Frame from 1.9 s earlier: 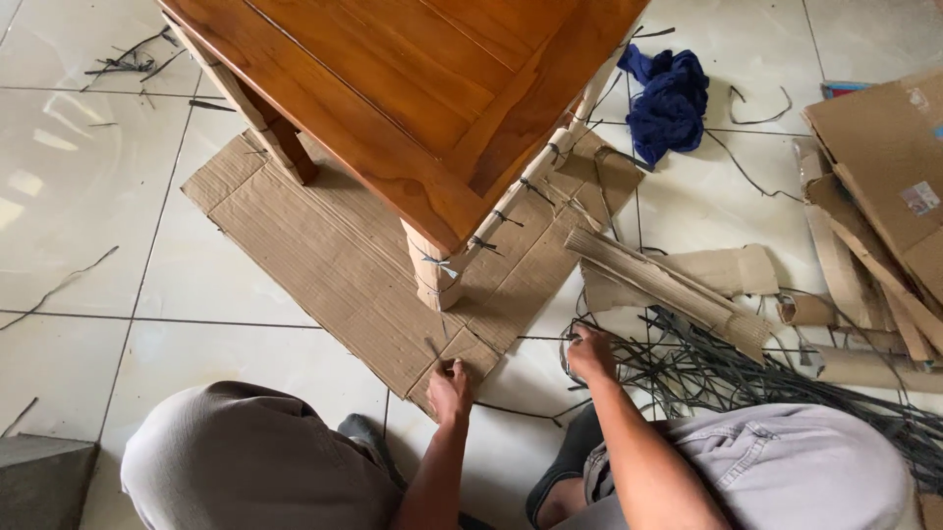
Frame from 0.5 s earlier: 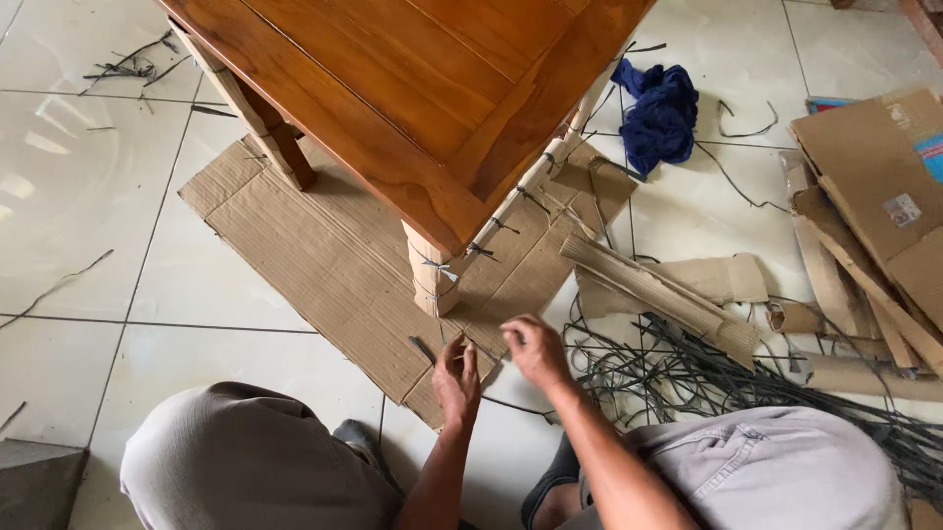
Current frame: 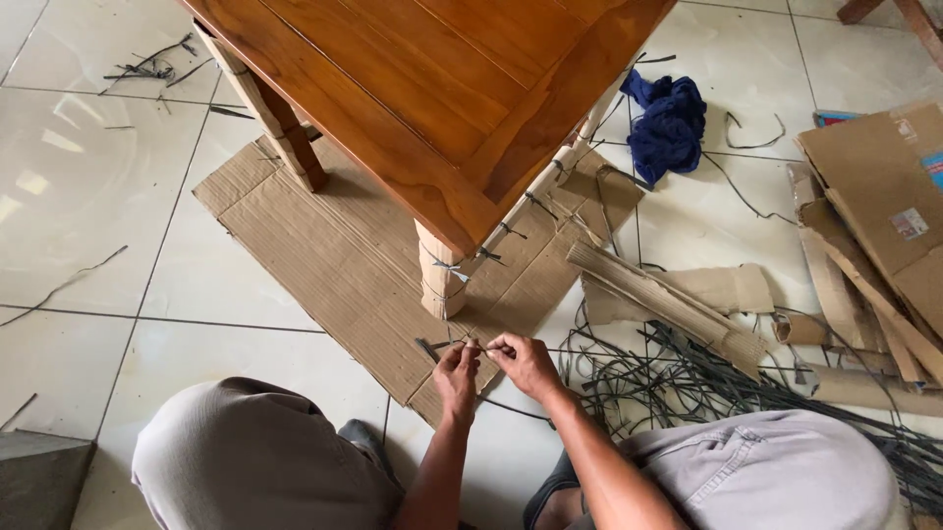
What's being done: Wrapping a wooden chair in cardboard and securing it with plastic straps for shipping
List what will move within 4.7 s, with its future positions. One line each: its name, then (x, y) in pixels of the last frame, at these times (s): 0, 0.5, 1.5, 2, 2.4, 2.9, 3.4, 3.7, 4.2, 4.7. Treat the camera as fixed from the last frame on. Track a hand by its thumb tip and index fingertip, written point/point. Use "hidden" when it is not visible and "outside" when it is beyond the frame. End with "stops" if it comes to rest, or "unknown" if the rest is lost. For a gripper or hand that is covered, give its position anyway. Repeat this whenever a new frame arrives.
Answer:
short gray plastic strap: (474, 346) (475, 325) (442, 293) (437, 307) (444, 318) (440, 314) (443, 315) (443, 317) stops
left hand: (472, 340)/(475, 347) (416, 305)/(422, 308) (418, 265)/(430, 273) (406, 312)/(405, 314) (428, 325)/(428, 330) (438, 313)/(439, 316) (445, 312)/(444, 311) (441, 318)/(446, 318) (442, 327)/(447, 322) (440, 332)/(439, 325)
right hand: (494, 356)/(491, 351) (526, 327)/(524, 333) (471, 294)/(483, 285) (471, 306)/(472, 309) (464, 326)/(463, 327) (452, 327)/(448, 331) (453, 337)/(446, 330) (449, 335)/(447, 333) (441, 345)/(443, 350) (444, 321)/(448, 316)

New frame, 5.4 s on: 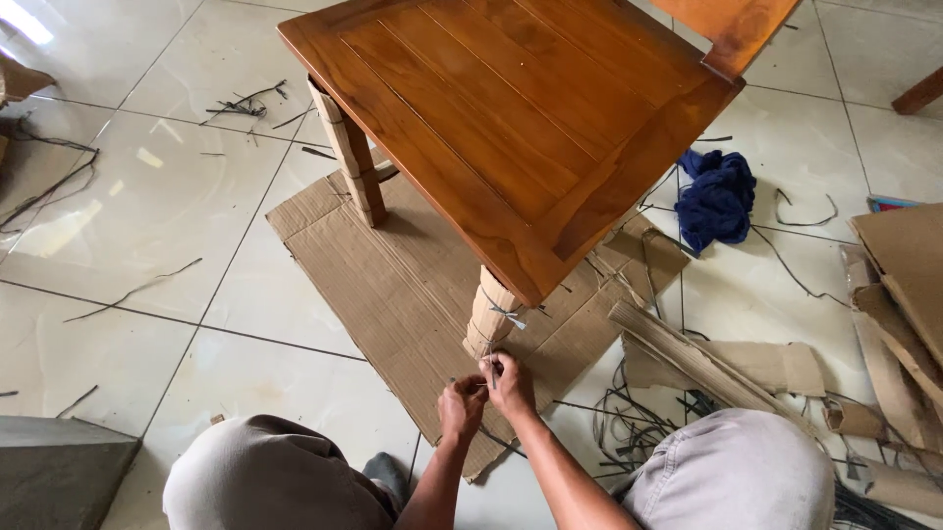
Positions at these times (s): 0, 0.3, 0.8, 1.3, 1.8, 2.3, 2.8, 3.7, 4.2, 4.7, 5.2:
short gray plastic strap: (480, 375) (483, 368) (482, 363) (482, 363) (483, 362) (483, 362) (481, 365) (482, 360) (485, 357) (483, 358) (485, 368)
left hand: (482, 389)/(481, 383) (479, 377)/(475, 375) (476, 369)/(472, 374) (477, 364)/(476, 371) (479, 361)/(480, 364) (480, 372)/(480, 364) (475, 367)/(464, 366) (459, 352)/(458, 357) (456, 349)/(455, 353) (465, 355)/(466, 359) (476, 372)/(480, 375)
right hand: (482, 363)/(487, 365) (485, 373)/(489, 371) (491, 380)/(484, 367) (492, 374)/(485, 371) (485, 370)/(487, 370) (485, 373)/(485, 368) (483, 376)/(479, 375) (499, 369)/(500, 372) (504, 372)/(501, 370) (504, 370)/(502, 368) (492, 394)/(485, 386)

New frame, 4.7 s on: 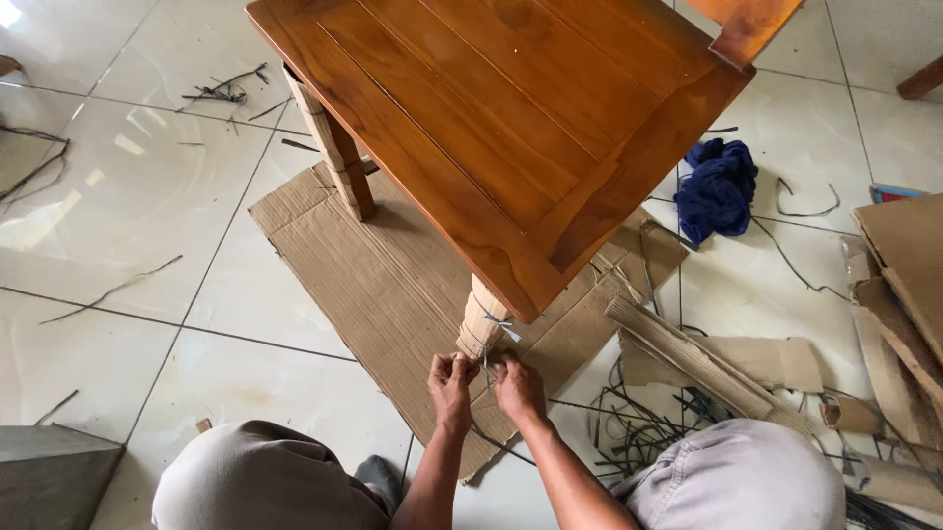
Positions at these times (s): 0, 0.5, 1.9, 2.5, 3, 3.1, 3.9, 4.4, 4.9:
left hand: (460, 353)/(462, 357) (472, 371)/(476, 373) (461, 372)/(467, 375) (474, 376)/(480, 376) (481, 381)/(480, 378) (478, 382)/(477, 375) (470, 378)/(472, 374) (454, 365)/(466, 361) (476, 361)/(477, 366)
right hand: (500, 368)/(499, 366) (488, 392)/(480, 383) (496, 363)/(493, 371) (487, 375)/(484, 368) (485, 367)/(483, 367) stops

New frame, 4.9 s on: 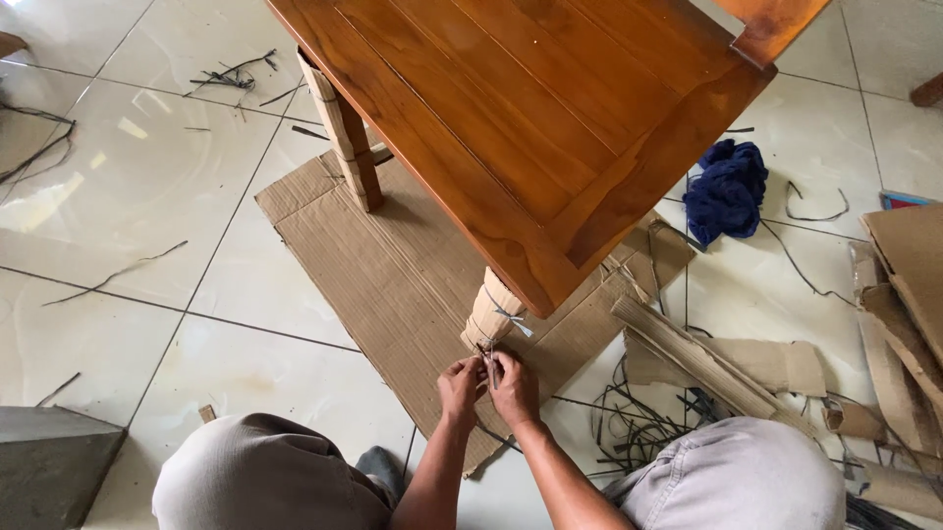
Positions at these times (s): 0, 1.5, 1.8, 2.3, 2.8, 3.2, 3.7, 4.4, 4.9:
right hand: (488, 362)/(490, 359) (485, 363)/(488, 357) (485, 362)/(488, 358) (487, 362)/(490, 362) (499, 363)/(502, 358) (492, 372)/(493, 367) (493, 376)/(493, 374) (492, 385)/(489, 375) (485, 381)/(492, 380)

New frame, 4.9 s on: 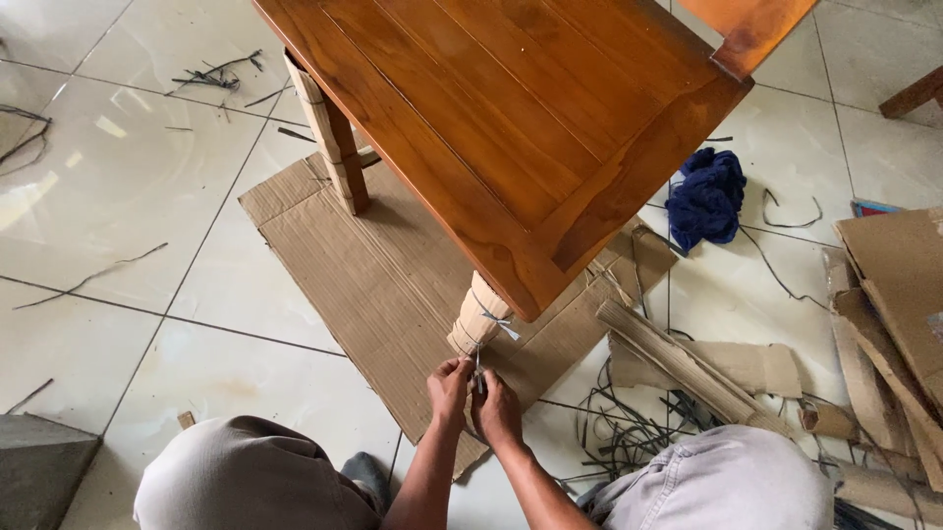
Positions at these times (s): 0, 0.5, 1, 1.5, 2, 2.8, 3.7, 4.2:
wooden chair with carved back: (504, 115) (504, 115) (504, 115) (525, 47) (516, 43) (525, 64) (552, 147) (540, 167)
left hand: (466, 361)/(471, 364) (438, 327)/(439, 323) (413, 176)/(403, 164) (417, 133)/(406, 118) (367, 66)/(353, 104) (383, 116)/(397, 141) (426, 285)/(443, 316) (458, 338)/(480, 364)
right hand: (473, 384)/(481, 383) (505, 342)/(505, 343) (556, 241)/(586, 242) (538, 239)/(551, 227) (536, 251)/(549, 231) (625, 250)/(650, 234) (724, 298)/(714, 262) (742, 294)/(715, 264)

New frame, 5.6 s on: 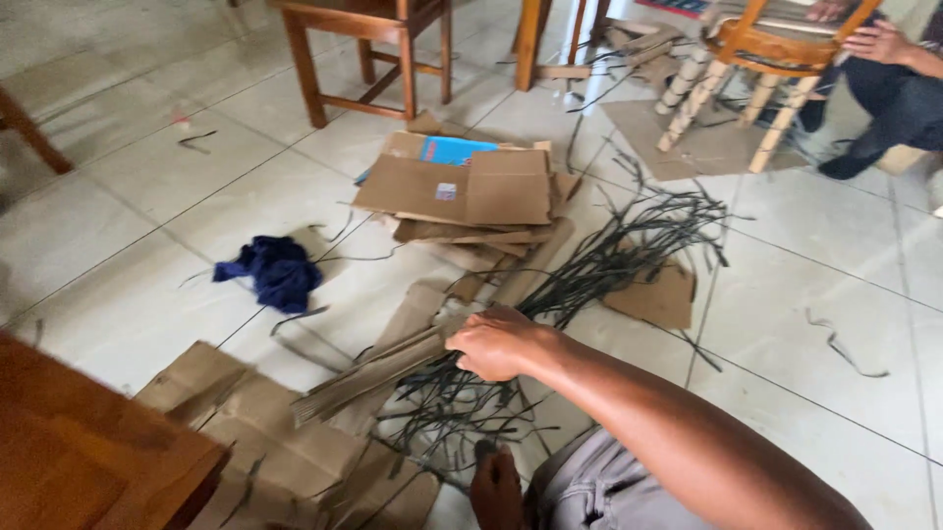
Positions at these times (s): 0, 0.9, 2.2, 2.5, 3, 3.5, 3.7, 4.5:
stack of flattened cardboard sheets: (457, 191) (457, 191) (457, 191) (459, 187) (457, 187) (456, 192) (455, 197) (440, 206)
left hand: (503, 452)/(512, 477) (469, 368)/(464, 360) (487, 386)/(467, 344) (464, 371)/(467, 350) (467, 367)/(465, 345) (466, 367)/(467, 346) (471, 371)/(468, 343) (460, 293)/(453, 281)
right hand: (465, 360)/(468, 351) (510, 342)/(508, 345) (521, 251)/(522, 237) (527, 260)/(527, 241) (524, 257)/(524, 243) (523, 254)/(522, 249) (522, 255)/(523, 247) (486, 223)/(487, 228)

